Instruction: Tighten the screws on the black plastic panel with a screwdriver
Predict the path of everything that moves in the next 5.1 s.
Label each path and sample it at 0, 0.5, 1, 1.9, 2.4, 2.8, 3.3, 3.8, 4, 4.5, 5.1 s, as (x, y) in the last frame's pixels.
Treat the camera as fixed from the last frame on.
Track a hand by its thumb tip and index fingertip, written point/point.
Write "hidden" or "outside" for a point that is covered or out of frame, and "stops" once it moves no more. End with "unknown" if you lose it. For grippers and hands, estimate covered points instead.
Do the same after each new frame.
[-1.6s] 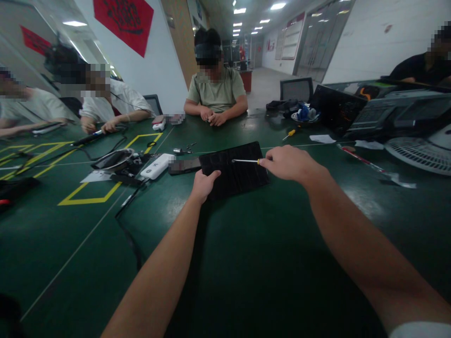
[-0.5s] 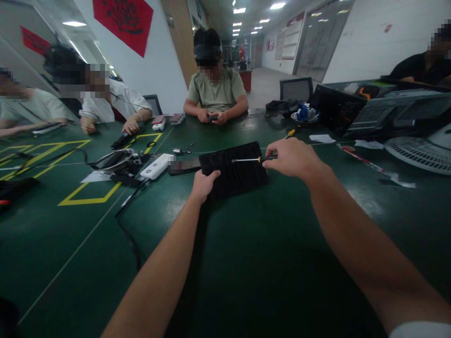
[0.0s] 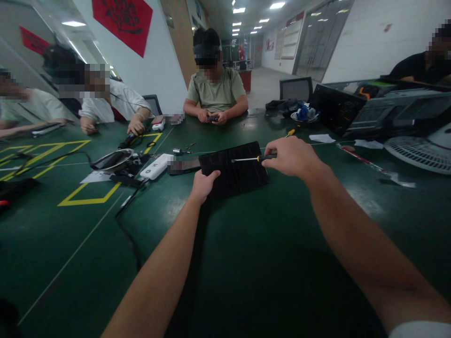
right hand: (265, 163)/(266, 159) (265, 163)/(265, 160) (264, 164)/(266, 162) (261, 167)/(265, 163) (266, 163)/(268, 159) (265, 164)/(267, 160) (263, 165)/(266, 165) (259, 162)/(266, 169) (259, 163)/(267, 171) (262, 167)/(264, 164) (261, 165)/(264, 167)

